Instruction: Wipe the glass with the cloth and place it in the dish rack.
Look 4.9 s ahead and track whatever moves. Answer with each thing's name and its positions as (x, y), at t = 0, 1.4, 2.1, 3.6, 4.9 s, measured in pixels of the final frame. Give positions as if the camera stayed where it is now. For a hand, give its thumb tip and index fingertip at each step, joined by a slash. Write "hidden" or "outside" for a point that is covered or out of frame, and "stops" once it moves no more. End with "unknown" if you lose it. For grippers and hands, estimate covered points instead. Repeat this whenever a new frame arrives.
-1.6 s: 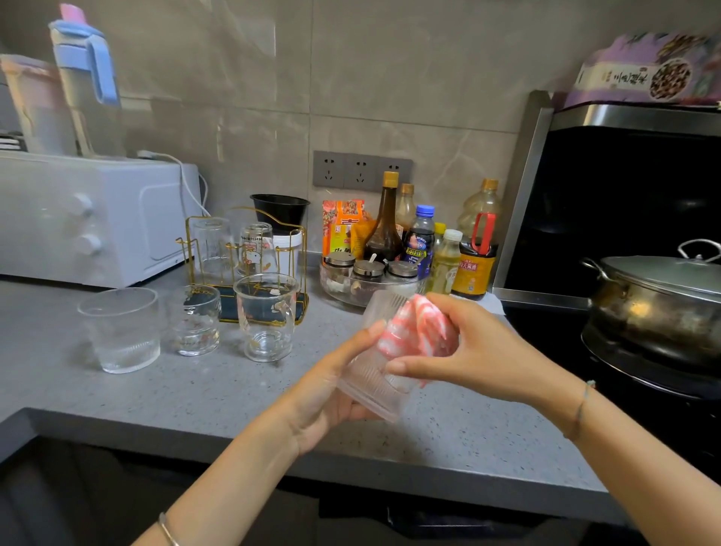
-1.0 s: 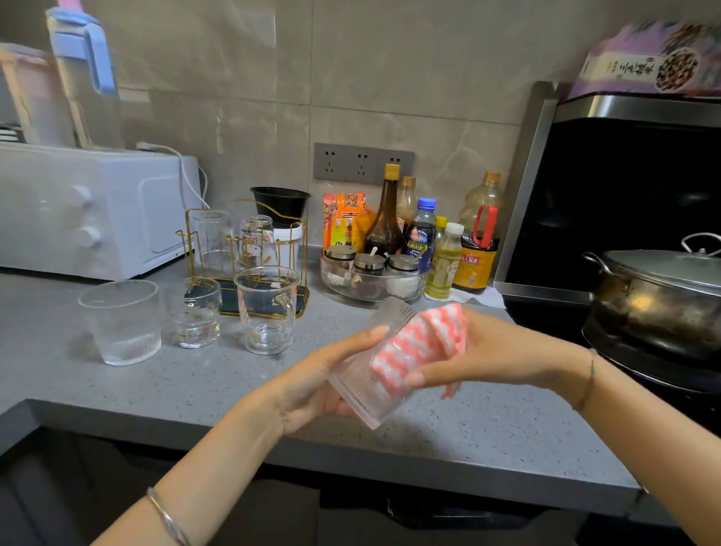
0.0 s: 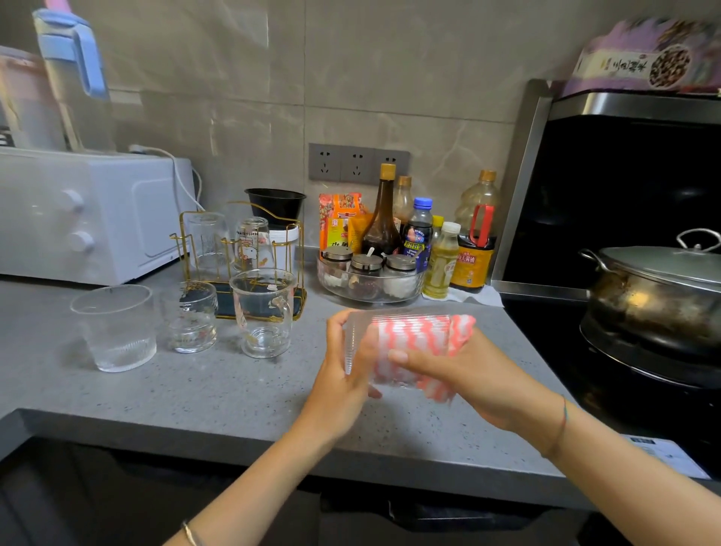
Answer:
pink and white striped cloth: (424, 348) (404, 348) (402, 341) (410, 347) (409, 342)
left hand: (380, 322)/(375, 309) (389, 343)/(376, 317) (381, 307)/(374, 321) (391, 347)/(382, 307) (376, 291)/(404, 333)
right hand: (389, 356)/(395, 362) (386, 362)/(373, 349) (378, 363)/(373, 339) (392, 360)/(375, 333) (389, 369)/(384, 346)

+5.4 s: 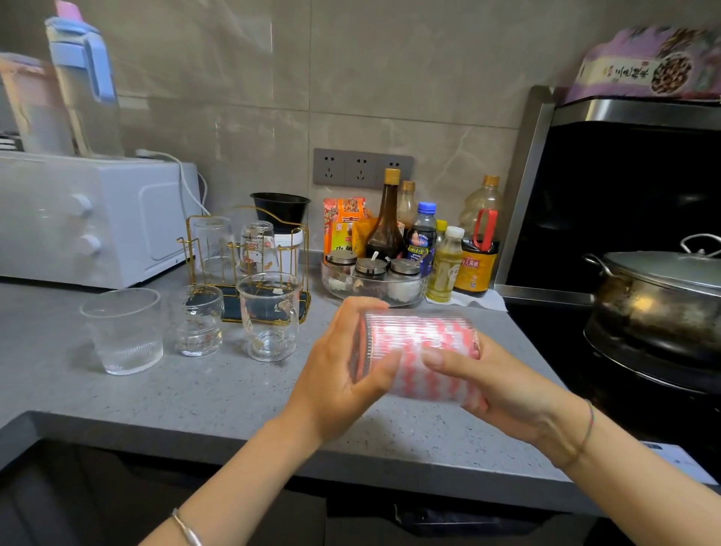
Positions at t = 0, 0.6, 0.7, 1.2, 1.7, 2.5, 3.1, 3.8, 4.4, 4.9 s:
ribbed clear glass: (415, 355) (412, 343) (412, 349) (413, 346) (409, 356) (407, 350) (409, 348) (413, 342) (409, 337) (415, 376)
pink and white striped cloth: (424, 353) (421, 340) (422, 348) (420, 342) (419, 356) (420, 349) (415, 349) (419, 342) (415, 338) (422, 362)
left hand: (398, 342)/(393, 311) (401, 318)/(389, 312) (404, 340)/(388, 313) (383, 296)/(396, 317) (399, 348)/(382, 314) (394, 330)/(382, 316) (370, 304)/(414, 356) (390, 333)/(387, 292) (394, 340)/(383, 295) (388, 314)/(429, 356)
right hand: (428, 373)/(390, 334) (411, 355)/(391, 330) (406, 345)/(393, 335) (400, 352)/(386, 343) (398, 348)/(389, 342) (404, 351)/(394, 340) (392, 369)/(390, 350) (408, 330)/(397, 321) (405, 328)/(384, 321) (416, 375)/(403, 357)

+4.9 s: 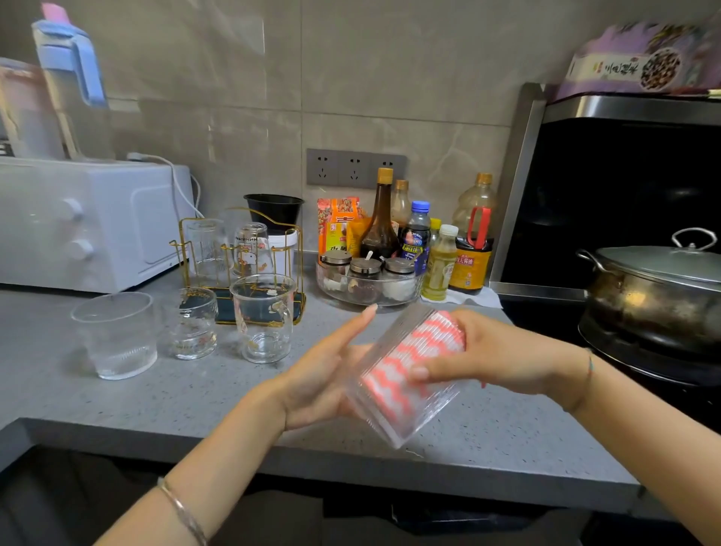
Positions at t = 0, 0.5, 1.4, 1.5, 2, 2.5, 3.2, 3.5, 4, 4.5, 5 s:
ribbed clear glass: (407, 375) (392, 372) (358, 312) (361, 308) (370, 308) (369, 306) (386, 353) (379, 366) (401, 386) (405, 363) (405, 351)
pink and white striped cloth: (413, 360) (445, 339) (387, 311) (385, 316) (398, 315) (401, 326) (471, 304) (418, 336) (430, 353) (425, 337) (442, 322)
left hand: (380, 313)/(422, 354) (385, 324)/(412, 351) (343, 267)/(408, 293) (341, 263)/(414, 289) (351, 261)/(420, 297) (348, 263)/(425, 305) (387, 338)/(389, 329) (384, 345)/(398, 342) (415, 355)/(433, 368) (430, 414)/(415, 341) (406, 355)/(433, 346)
right hand: (408, 374)/(394, 356) (422, 302)/(409, 325) (387, 347)/(357, 320) (372, 362)/(356, 322) (381, 351)/(374, 305) (382, 364)/(374, 320) (484, 274)/(447, 250) (458, 295)/(400, 302) (402, 310)/(406, 334) (402, 291)/(411, 319) (427, 277)/(420, 308)

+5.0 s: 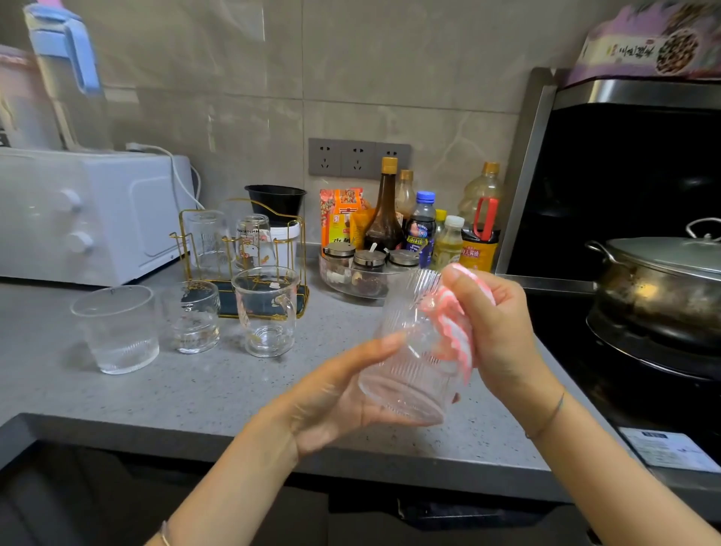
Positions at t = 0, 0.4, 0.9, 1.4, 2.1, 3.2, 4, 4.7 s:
ribbed clear glass: (415, 347) (409, 345) (409, 329) (406, 319) (418, 307) (416, 321) (409, 320) (409, 322)
pink and white striped cloth: (453, 316) (438, 322) (453, 303) (442, 294) (451, 286) (455, 296) (444, 292) (436, 296)
left hand: (417, 352)/(443, 341) (444, 389)/(426, 320) (407, 329)/(439, 321) (411, 334)/(428, 320) (467, 351)/(418, 266) (454, 344)/(440, 300) (439, 339)/(430, 300) (449, 352)/(410, 276)
right hand: (437, 270)/(430, 302) (418, 275)/(424, 307) (435, 255)/(429, 275) (425, 246)/(422, 279) (431, 241)/(426, 262) (431, 243)/(437, 277) (425, 243)/(428, 276) (417, 251)/(423, 283)

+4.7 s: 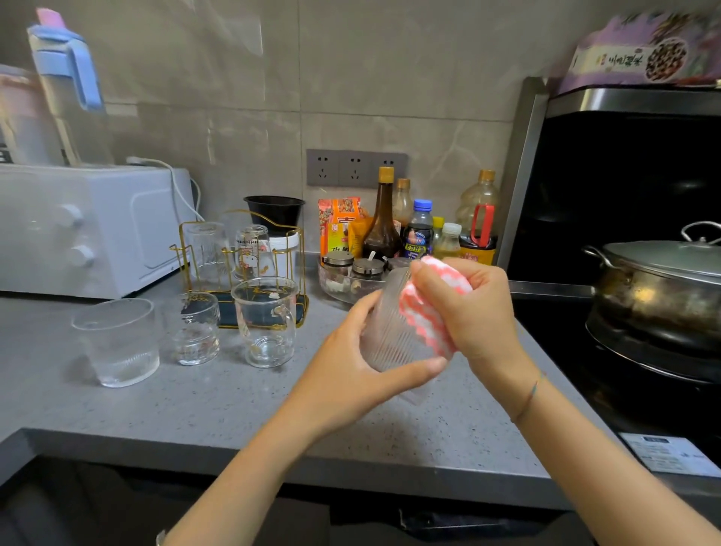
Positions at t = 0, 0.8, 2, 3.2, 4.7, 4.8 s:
ribbed clear glass: (407, 332) (367, 359) (339, 302) (295, 191) (289, 252) (290, 253)
pink and white striped cloth: (433, 305) (444, 331) (415, 395) stops
left hand: (446, 361)/(407, 285) (345, 327)/(388, 345) (282, 258)/(340, 311) (249, 211)/(254, 204) (252, 217)/(253, 208) (252, 217)/(253, 208)
right hand: (414, 261)/(420, 293) (439, 295)/(436, 311) (325, 346)/(321, 255) (285, 168)/(311, 164) (276, 229)/(296, 235) (280, 229)/(294, 237)

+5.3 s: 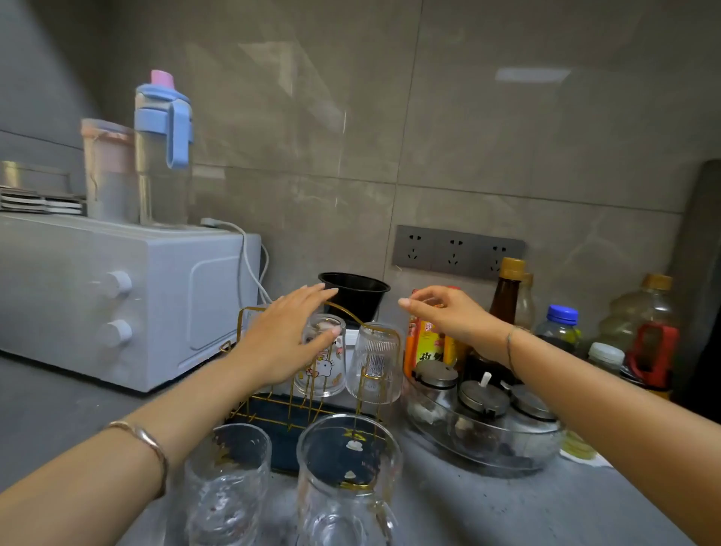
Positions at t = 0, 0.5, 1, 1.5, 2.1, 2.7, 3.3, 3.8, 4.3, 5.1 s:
ribbed clear glass: (102, 533) (102, 533) (102, 533) outside outside outside outside outside outside outside
left hand: (341, 326)/(338, 282) (312, 488)/(313, 403) (191, 527)/(180, 445) (147, 493)/(152, 483) (318, 545)/(330, 515) outside/(564, 440) outside outside outside outside
right hand: (399, 298)/(404, 300) (364, 422)/(365, 395) (339, 526)/(347, 476) (329, 540)/(340, 495) outside/(357, 460) outside outside outside outside outside

